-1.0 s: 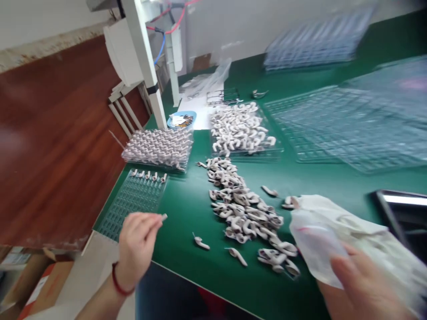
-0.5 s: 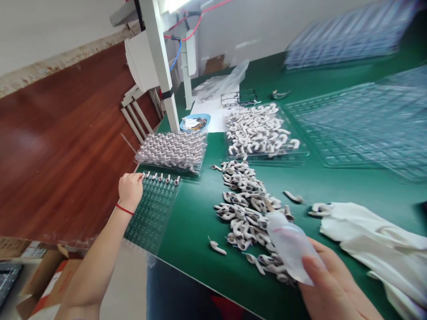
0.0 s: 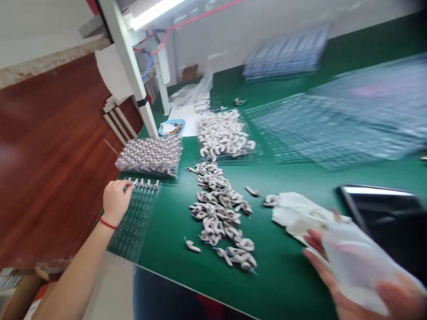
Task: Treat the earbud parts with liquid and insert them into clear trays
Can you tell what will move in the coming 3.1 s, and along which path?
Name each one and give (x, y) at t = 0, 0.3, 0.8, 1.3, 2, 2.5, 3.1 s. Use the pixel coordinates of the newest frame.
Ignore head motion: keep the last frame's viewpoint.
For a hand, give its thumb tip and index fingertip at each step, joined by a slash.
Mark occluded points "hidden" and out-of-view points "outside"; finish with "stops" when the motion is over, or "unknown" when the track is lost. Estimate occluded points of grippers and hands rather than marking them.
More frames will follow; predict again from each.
translucent squeeze bottle: (362, 265) (365, 256) (357, 257) (352, 257) (356, 253) (371, 260) (356, 262)
loose pile of white earbud parts: (217, 213) (217, 213) (230, 223) (206, 210) (221, 221) (224, 223) (229, 227)
white earbud part: (270, 201) (278, 196) hidden hidden hidden hidden hidden
left hand: (136, 184)/(136, 185) (273, 208)/(275, 200) (244, 233)/(245, 228) (210, 161)/(202, 156) (265, 204)/(258, 195) (276, 287)/(289, 261) (210, 213)/(206, 213)
right hand: (370, 264)/(332, 242) (382, 250)/(343, 230) (391, 261)/(344, 233) (382, 260)/(341, 237) (388, 261)/(342, 236) (410, 268)/(352, 237) (385, 274)/(338, 243)

